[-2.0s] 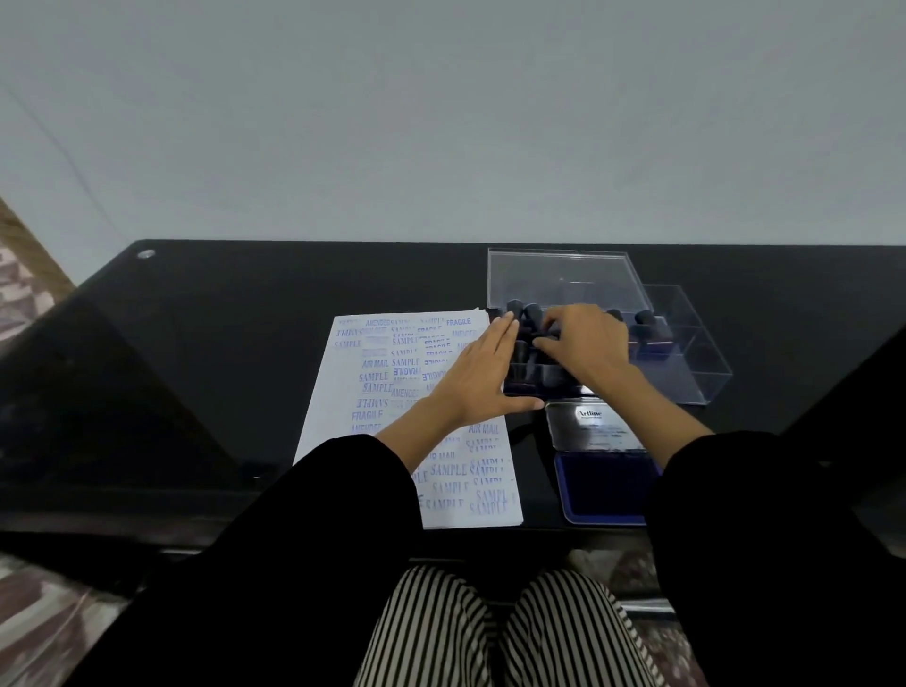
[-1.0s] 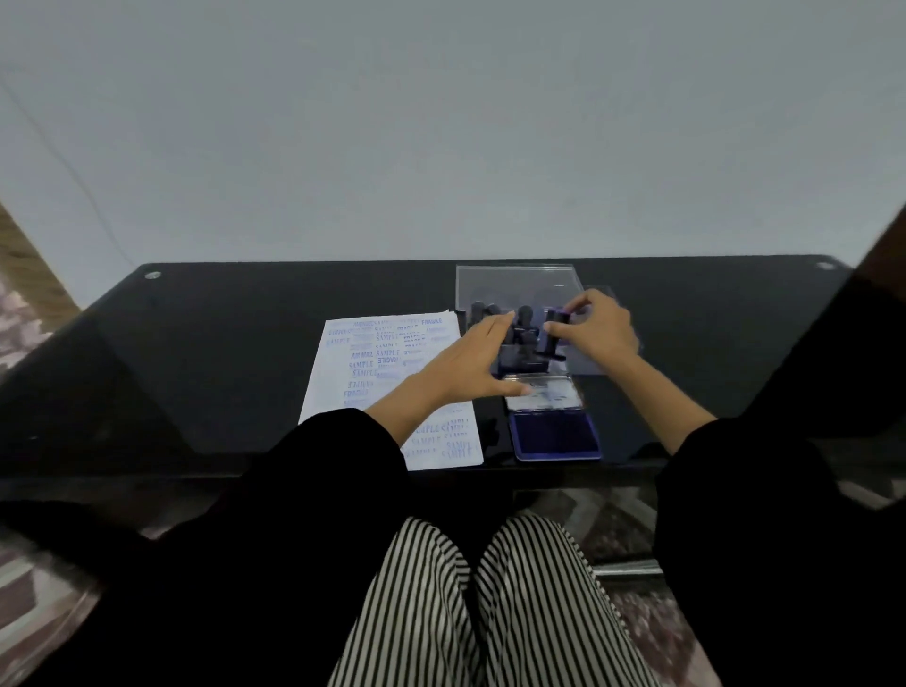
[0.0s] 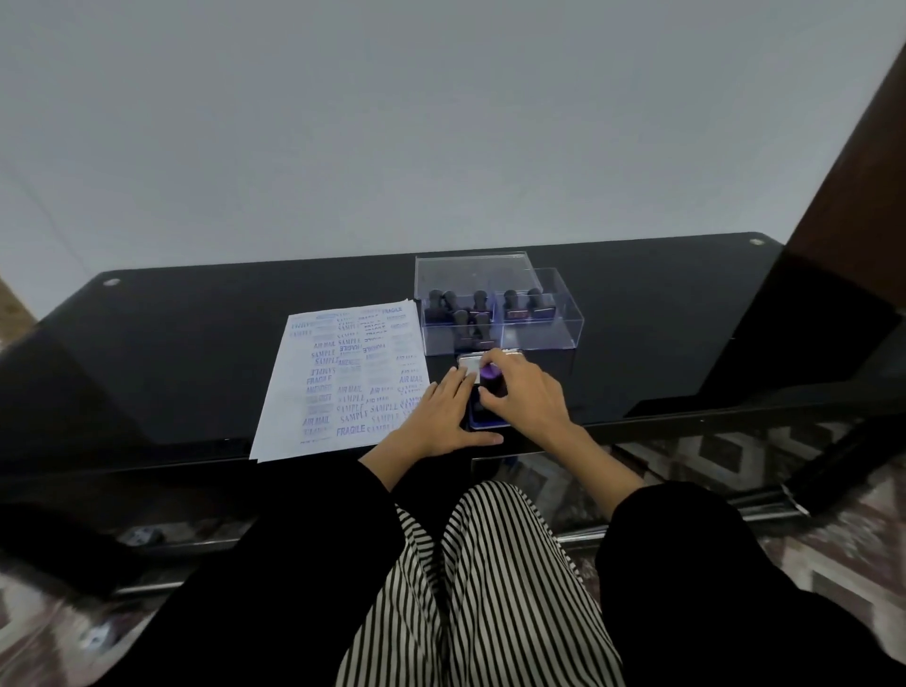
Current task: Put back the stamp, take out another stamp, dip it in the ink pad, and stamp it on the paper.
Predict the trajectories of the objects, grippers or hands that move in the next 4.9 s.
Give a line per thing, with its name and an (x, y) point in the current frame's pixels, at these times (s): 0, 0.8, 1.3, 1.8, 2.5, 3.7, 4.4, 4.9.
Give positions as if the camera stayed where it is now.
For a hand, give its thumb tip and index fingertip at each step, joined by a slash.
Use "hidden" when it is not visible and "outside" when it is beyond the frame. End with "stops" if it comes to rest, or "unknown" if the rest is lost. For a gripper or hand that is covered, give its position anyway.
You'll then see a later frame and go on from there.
black rubber stamp with purple top: (490, 385) (481, 391) (481, 398) (481, 390) (480, 390) (487, 404) (482, 384) (437, 317)
Artline ink pad tin: (490, 397) (492, 386) (492, 388) (494, 388) (494, 387) (501, 386) (495, 389) (512, 371)
left hand: (502, 434)/(476, 366) (498, 423)/(479, 363) (496, 425)/(474, 365) (499, 422)/(475, 363) (497, 423)/(476, 365) (492, 421)/(468, 367) (498, 423)/(474, 361) (391, 349)/(393, 320)
right hand: (480, 384)/(482, 366) (472, 377)/(478, 385) (475, 388)/(485, 397) (471, 379)/(479, 385) (471, 384)/(479, 391) (478, 400)/(484, 402) (469, 376)/(478, 378) (422, 298)/(433, 312)

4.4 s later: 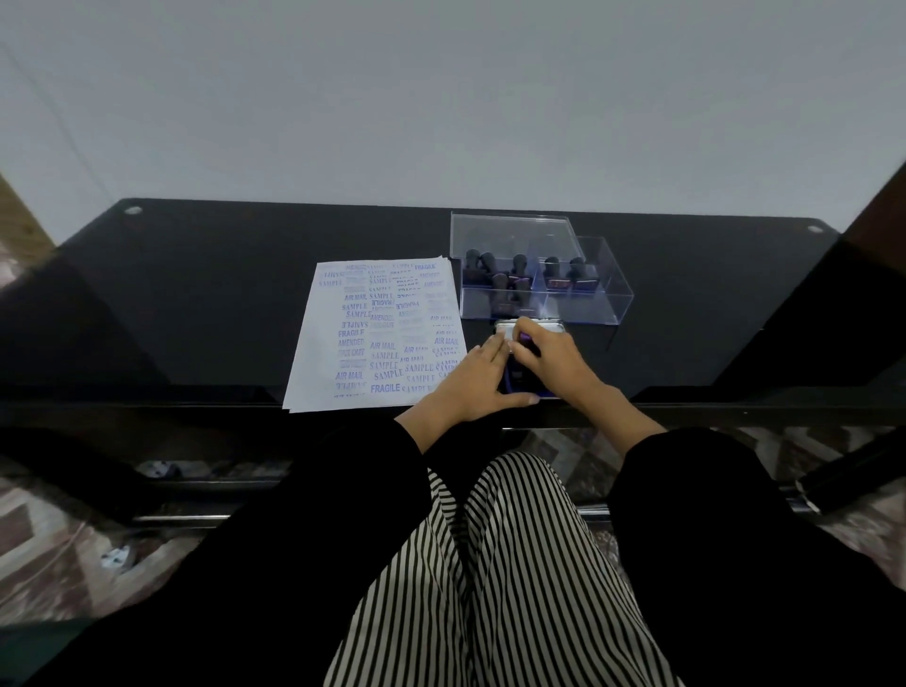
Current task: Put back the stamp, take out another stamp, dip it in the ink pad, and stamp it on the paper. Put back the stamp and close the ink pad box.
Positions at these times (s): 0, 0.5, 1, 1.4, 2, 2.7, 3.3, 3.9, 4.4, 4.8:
black rubber stamp with purple top: (524, 354) (485, 278) (341, 250) (324, 269) (323, 277) (318, 278) (323, 274) (325, 274) (348, 251) (407, 236)
left hand: (537, 396)/(516, 329) (434, 308)/(436, 278) (290, 278)/(298, 263) (303, 285)/(301, 266) (310, 293)/(301, 270) stops
right hand: (511, 344)/(520, 347) (472, 257)/(483, 273) (325, 235)/(336, 242) (308, 258)/(319, 261) (307, 265)/(320, 268) (310, 268)/(318, 272) (310, 262)/(317, 265) (311, 260)/(318, 266) (342, 234)/(347, 241) (397, 213)/(405, 226)

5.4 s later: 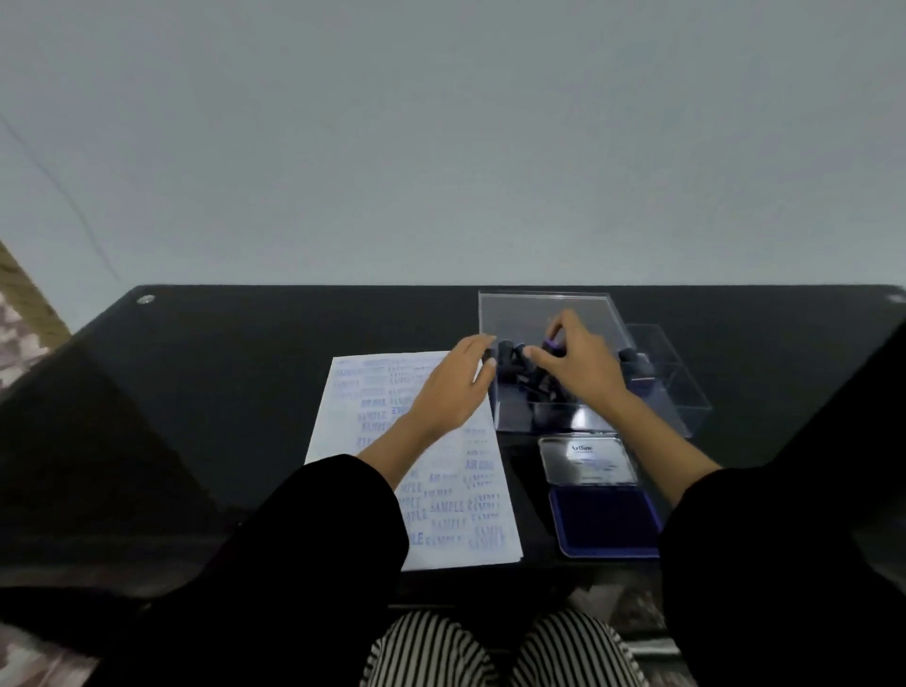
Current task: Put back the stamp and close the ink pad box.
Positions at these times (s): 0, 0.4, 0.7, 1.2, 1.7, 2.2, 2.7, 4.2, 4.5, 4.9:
black rubber stamp with purple top: (545, 364) (523, 386) (519, 386) (517, 399) (511, 393) stops
Artline ink pad tin: (597, 496) (597, 496) (597, 496) (597, 496) (597, 496) (597, 496) (600, 497) (610, 513) (604, 505) (602, 502)
left hand: (491, 358)/(493, 337) (503, 381)/(498, 350) (499, 382)/(498, 354) (503, 382)/(499, 357) (508, 387)/(512, 359) (549, 422)/(563, 424) (552, 448)/(542, 463) (568, 545)/(565, 489) (576, 527)/(567, 463) (578, 516)/(554, 460)
right hand: (524, 346)/(550, 340) (504, 372)/(517, 372) (505, 372)/(516, 360) (508, 380)/(515, 373) (566, 388)/(554, 384) (659, 426)/(642, 423) (628, 451)/(635, 461) (651, 551)/(646, 504) (627, 522)/(633, 469) (623, 521)/(636, 497)

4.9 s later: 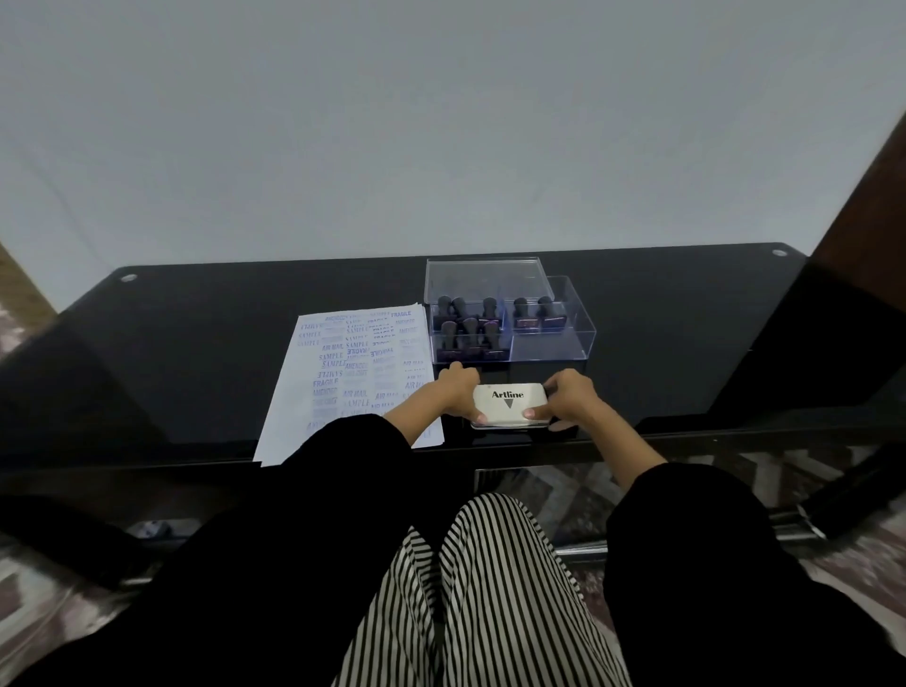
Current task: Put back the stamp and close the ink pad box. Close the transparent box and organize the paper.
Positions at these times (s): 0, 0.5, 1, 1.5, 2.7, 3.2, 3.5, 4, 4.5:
Artline ink pad tin: (510, 405) (524, 376) (549, 296) (544, 307) (549, 328) (547, 340) stops
left hand: (489, 413)/(475, 379) (499, 403)/(490, 356) (529, 315)/(510, 280) (535, 329)/(522, 298) (533, 325)/(550, 312) (530, 331)/(538, 328) (527, 303)/(540, 306) (439, 267)/(443, 270) (440, 266)/(428, 271)
right hand: (524, 416)/(539, 402) (545, 384)/(553, 360) (563, 313)/(576, 274) (551, 322)/(553, 298) (562, 332)/(545, 323) (569, 337)/(550, 332) (553, 324)/(546, 322) (527, 258)/(528, 261) (516, 258)/(527, 263)

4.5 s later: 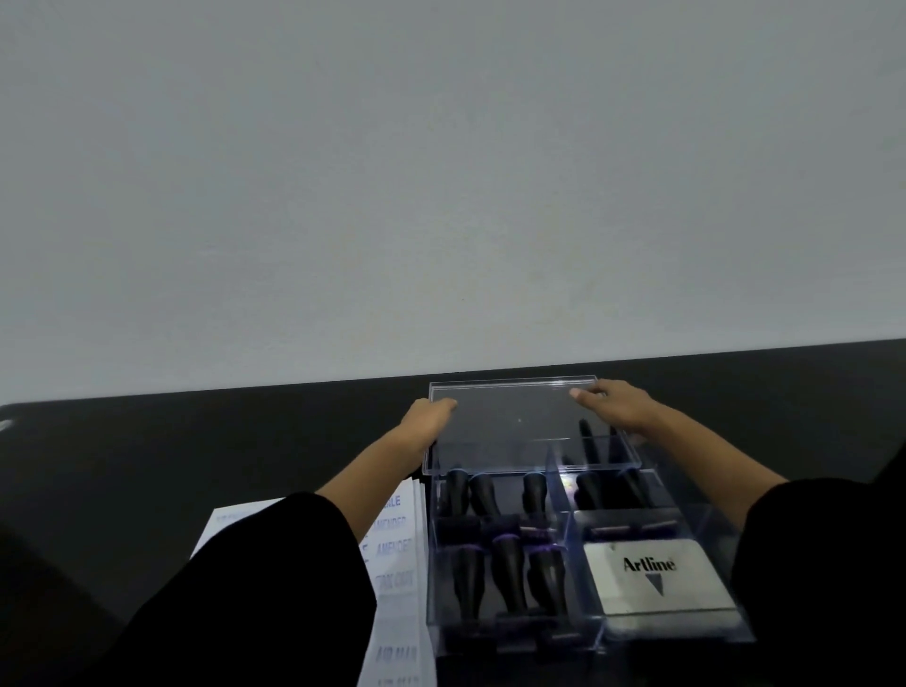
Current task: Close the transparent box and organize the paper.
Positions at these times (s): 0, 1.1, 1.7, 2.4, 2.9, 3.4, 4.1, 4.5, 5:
Artline ink pad tin: (658, 582) (658, 582) (658, 582) (658, 582) (658, 582) (616, 503) (568, 413) (564, 408) (560, 404)
transparent plastic stamp box: (583, 555) (583, 555) (583, 555) (591, 562) (582, 553) (555, 486) (520, 400) (518, 394) (515, 389)
transparent plastic box lid: (524, 424) (584, 506) (595, 519) (585, 517) (575, 506) (550, 447) (516, 372) (513, 367) (512, 363)
left hand: (449, 403)/(432, 404) (445, 460)/(449, 459) (475, 476)/(456, 466) (459, 511)/(448, 482) (446, 524)/(439, 483) (436, 478)/(436, 446) (437, 394)/(432, 381) (428, 390)/(426, 374) (430, 385)/(425, 370)
right hand: (569, 389)/(583, 389) (699, 467)/(701, 435) (712, 488)/(714, 457) (703, 495)/(712, 460) (718, 528)/(701, 508) (664, 465)/(656, 444) (611, 384)/(603, 374) (606, 382)/(602, 371) (600, 378)/(599, 367)

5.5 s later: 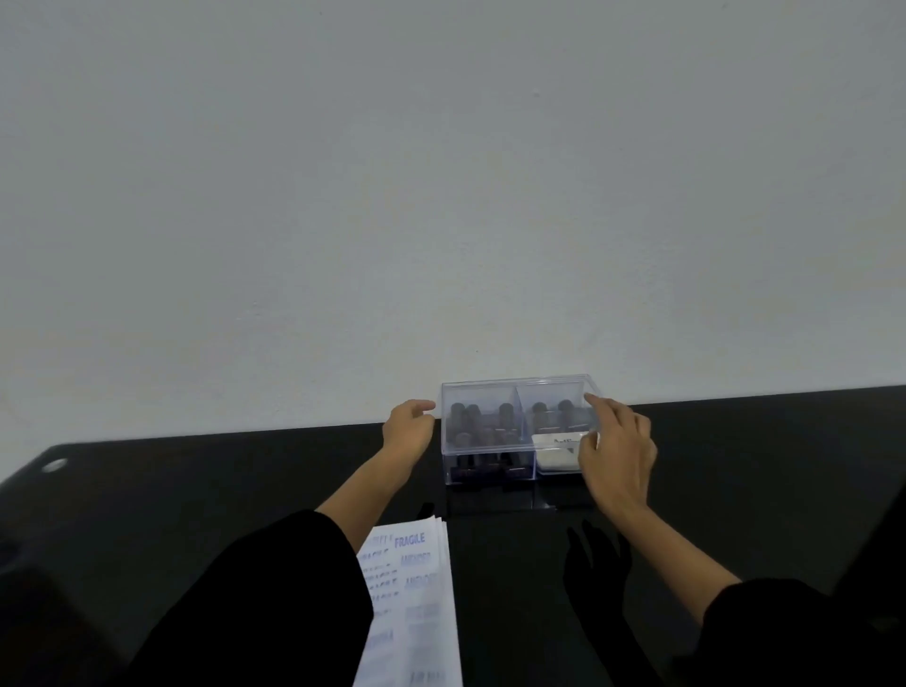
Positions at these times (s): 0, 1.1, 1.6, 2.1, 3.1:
stack of stamped white paper: (396, 609) outside (353, 492) (364, 456) (370, 487)
left hand: (421, 420)/(428, 402) outside (141, 616)/(170, 557) (211, 653)/(227, 614) (242, 597)/(217, 579)
right hand: (594, 433)/(594, 392) outside/(438, 675) (399, 573)/(410, 509) (412, 635)/(414, 555) (417, 598)/(420, 564)

